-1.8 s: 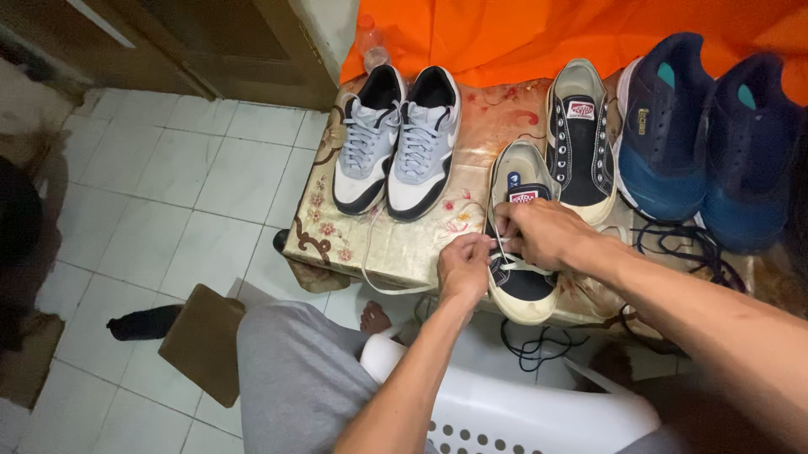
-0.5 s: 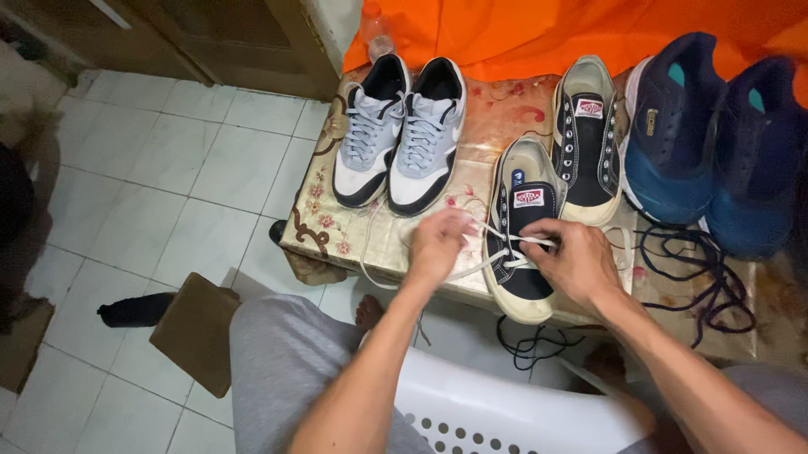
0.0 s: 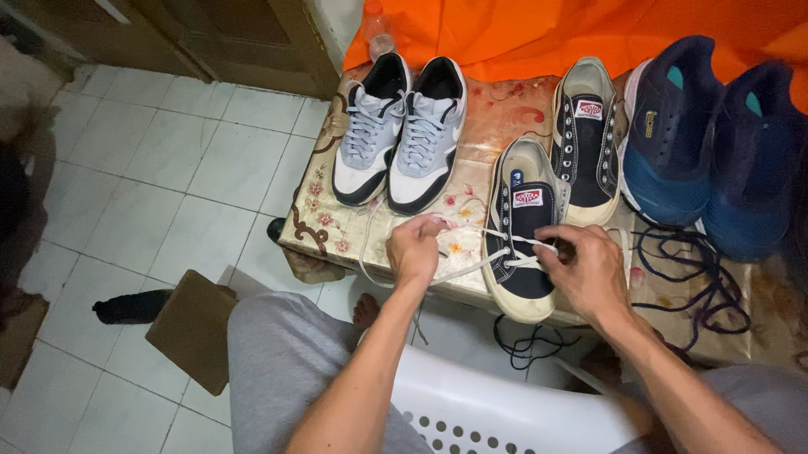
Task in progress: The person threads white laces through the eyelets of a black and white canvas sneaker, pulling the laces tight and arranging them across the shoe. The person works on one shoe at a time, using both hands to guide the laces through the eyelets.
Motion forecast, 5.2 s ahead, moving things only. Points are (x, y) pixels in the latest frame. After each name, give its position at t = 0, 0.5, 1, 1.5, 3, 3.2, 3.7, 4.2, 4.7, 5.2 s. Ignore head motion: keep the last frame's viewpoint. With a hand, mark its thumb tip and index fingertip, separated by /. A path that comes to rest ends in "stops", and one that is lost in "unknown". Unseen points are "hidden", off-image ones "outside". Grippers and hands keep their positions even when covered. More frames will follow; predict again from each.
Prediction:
white shoelace: (514, 252) (523, 255) (539, 259) (534, 256) (510, 256) (510, 256) (509, 256) (528, 258) (528, 257) (506, 248)
left hand: (434, 230)/(439, 225) (511, 246)/(503, 220) (533, 246)/(534, 245) (534, 247)/(533, 230) (493, 248)/(498, 239) (495, 250)/(490, 238) (500, 242)/(498, 234) (519, 260)/(504, 241) (500, 256)/(497, 250) (457, 232)/(470, 233)
right hand: (540, 254)/(542, 237) (552, 252)/(554, 238) (551, 257)/(558, 248) (551, 257)/(556, 245) (518, 247)/(520, 239) (515, 248)/(516, 238) (519, 251)/(522, 244) (551, 262)/(546, 250) (553, 263)/(550, 251) (517, 266)/(523, 240)

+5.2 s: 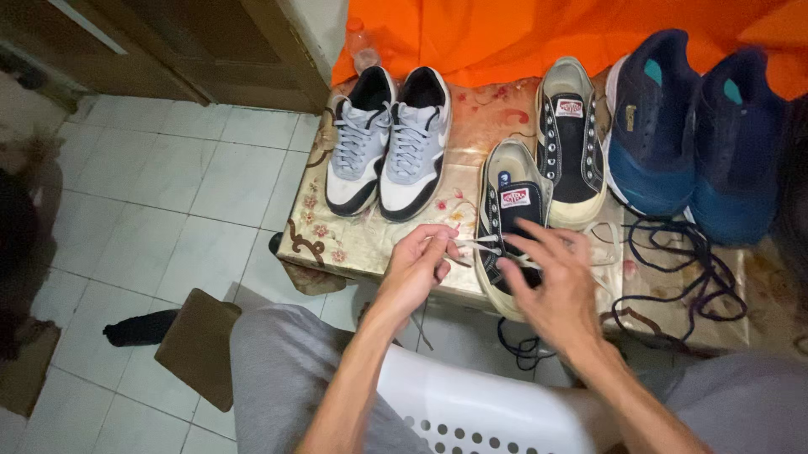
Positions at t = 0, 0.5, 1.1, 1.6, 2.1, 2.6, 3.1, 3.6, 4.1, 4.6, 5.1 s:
white shoelace: (492, 248) (447, 192) (455, 260) (525, 253) (536, 259) (539, 256) (549, 252) (545, 249) (537, 252) stops
left hand: (444, 236)/(457, 236) (275, 195)/(278, 176) (395, 200)/(405, 192) (516, 244)/(516, 236) (530, 245)/(531, 237) (536, 241)/(540, 230) (534, 247)/(536, 238) (532, 249)/(535, 239) (527, 249)/(533, 237) (514, 259)/(523, 248) (514, 258)/(522, 247)
right hand: (503, 265)/(508, 240) (459, 196)/(457, 199) (493, 299)/(460, 293) (541, 237)/(549, 235) (547, 242)/(542, 244) (557, 238)/(553, 236) (675, 249)/(682, 227) (588, 238)/(585, 237) (657, 256)/(649, 233) (562, 245)/(560, 232) (650, 248)/(634, 243)

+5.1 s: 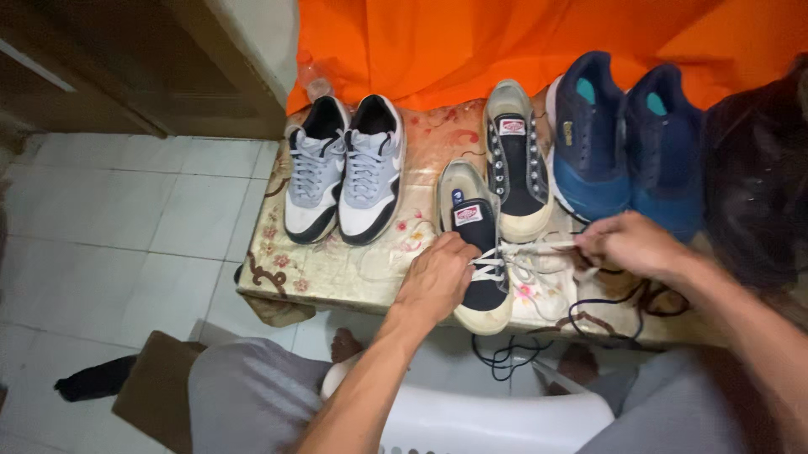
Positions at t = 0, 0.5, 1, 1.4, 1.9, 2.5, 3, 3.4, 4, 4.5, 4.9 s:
white shoelace: (495, 262) (487, 264) (484, 265) (472, 256) (458, 258) stops
left hand: (467, 269)/(474, 257) (444, 255)/(448, 229) (460, 251)/(438, 247) (450, 241)/(445, 242) (448, 240)/(443, 237) (448, 240)/(444, 240) (448, 241)/(443, 239) (447, 239)/(442, 238) (448, 241)/(445, 237) (436, 231)/(436, 227) (390, 232)/(376, 226)
right hand: (591, 247)/(578, 243) outside (703, 174)/(693, 158) (487, 230)/(479, 221) (458, 239)/(456, 231) (462, 234)/(457, 229) (462, 232)/(456, 227) (463, 234)/(455, 229) (457, 233)/(451, 228) (457, 237)/(457, 225) (465, 245)/(465, 229)

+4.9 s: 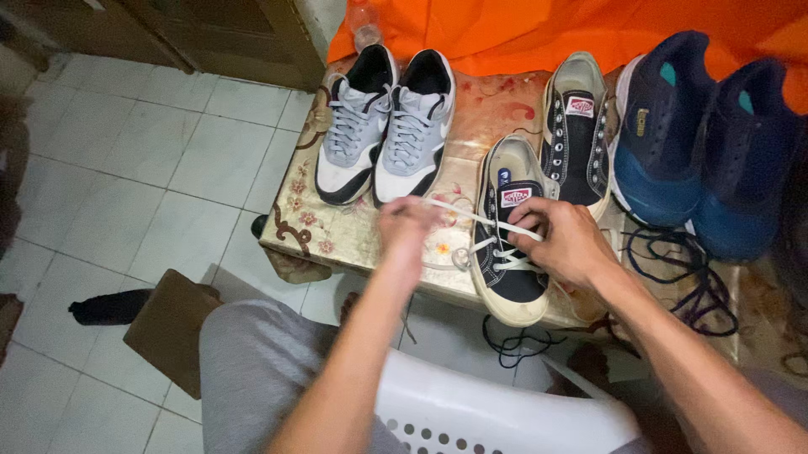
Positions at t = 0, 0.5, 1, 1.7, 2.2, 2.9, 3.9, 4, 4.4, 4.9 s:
black and white canvas sneaker: (510, 231) (516, 231) (515, 231) (514, 235) (526, 238) (518, 289) (518, 289) (518, 289) (510, 258) (507, 249)
white shoelace: (505, 247) (509, 246) (513, 247) (509, 251) (510, 250) outside (508, 424) (505, 347) (507, 270) (493, 268)
left hand: (430, 212)/(416, 203) (350, 201)/(336, 191) (491, 226)/(487, 223) (496, 256)/(486, 248) (459, 204)/(474, 197) unknown
right hand: (514, 240)/(516, 223) (531, 242)/(530, 227) (534, 254)/(534, 226) (517, 306)/(527, 235) (498, 275)/(513, 213) (616, 267)/(578, 231) (540, 412)/(536, 366) (532, 352)/(528, 326) (517, 301)/(518, 278) (487, 269)/(488, 258)

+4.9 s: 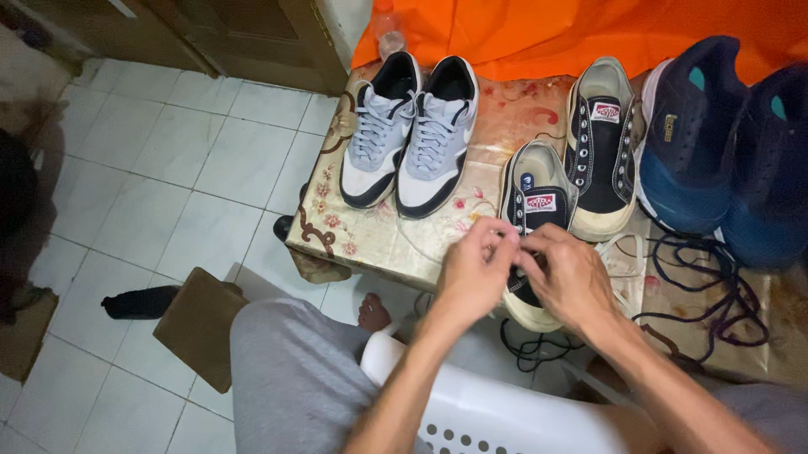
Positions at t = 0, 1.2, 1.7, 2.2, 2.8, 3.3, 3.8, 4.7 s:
black and white canvas sneaker: (537, 236) (579, 257) (579, 257) (541, 238) stops
white shoelace: (521, 255) (607, 275) (580, 259) (545, 255) (543, 255) (536, 252) (556, 258) (559, 256)
left hand: (510, 240)/(511, 236) outside (641, 188)/(608, 176) (531, 227)/(534, 225) (510, 199)/(511, 195) (362, 201)/(361, 199) (552, 229)/(549, 228) (552, 241)/(551, 226)
right hand: (516, 255)/(516, 245) outside (637, 182)/(613, 176) (564, 235)/(578, 231) (566, 243)/(577, 233) (565, 237)/(579, 235) (582, 239)/(574, 235) (683, 228)/(664, 230)

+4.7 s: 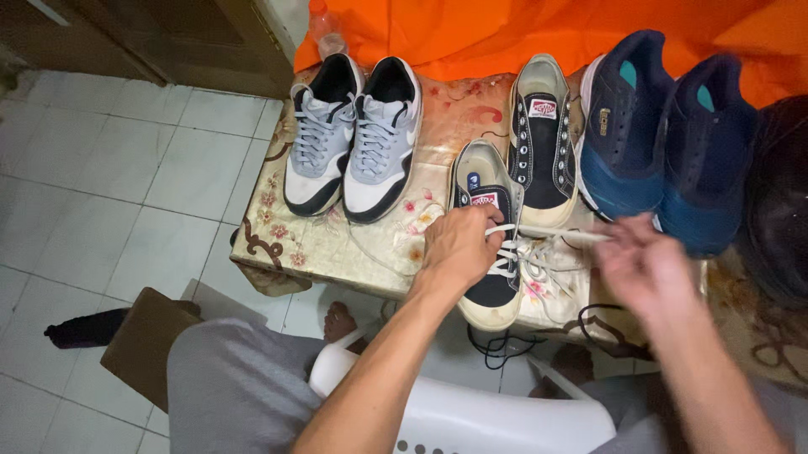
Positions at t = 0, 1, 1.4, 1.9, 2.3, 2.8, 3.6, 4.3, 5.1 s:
white shoelace: (509, 248) (507, 244) (497, 243) (496, 243) (499, 244) (487, 242) (480, 241) (483, 239) (483, 235)
left hand: (499, 234)/(498, 220) (490, 244)/(493, 223) (463, 229)/(460, 224) (453, 202)/(438, 183) (481, 209)/(463, 190) (468, 208)/(464, 207) (461, 212)/(465, 212) (451, 210)/(457, 207) (385, 206)/(368, 192)
right hand: (620, 213)/(603, 216) (562, 226)/(554, 229) (639, 174)/(626, 208) (676, 100)/(658, 96) (797, 34)/(786, 25) (499, 197)/(493, 190) (479, 213)/(477, 204) (472, 212)/(476, 198) (514, 223)/(511, 205)

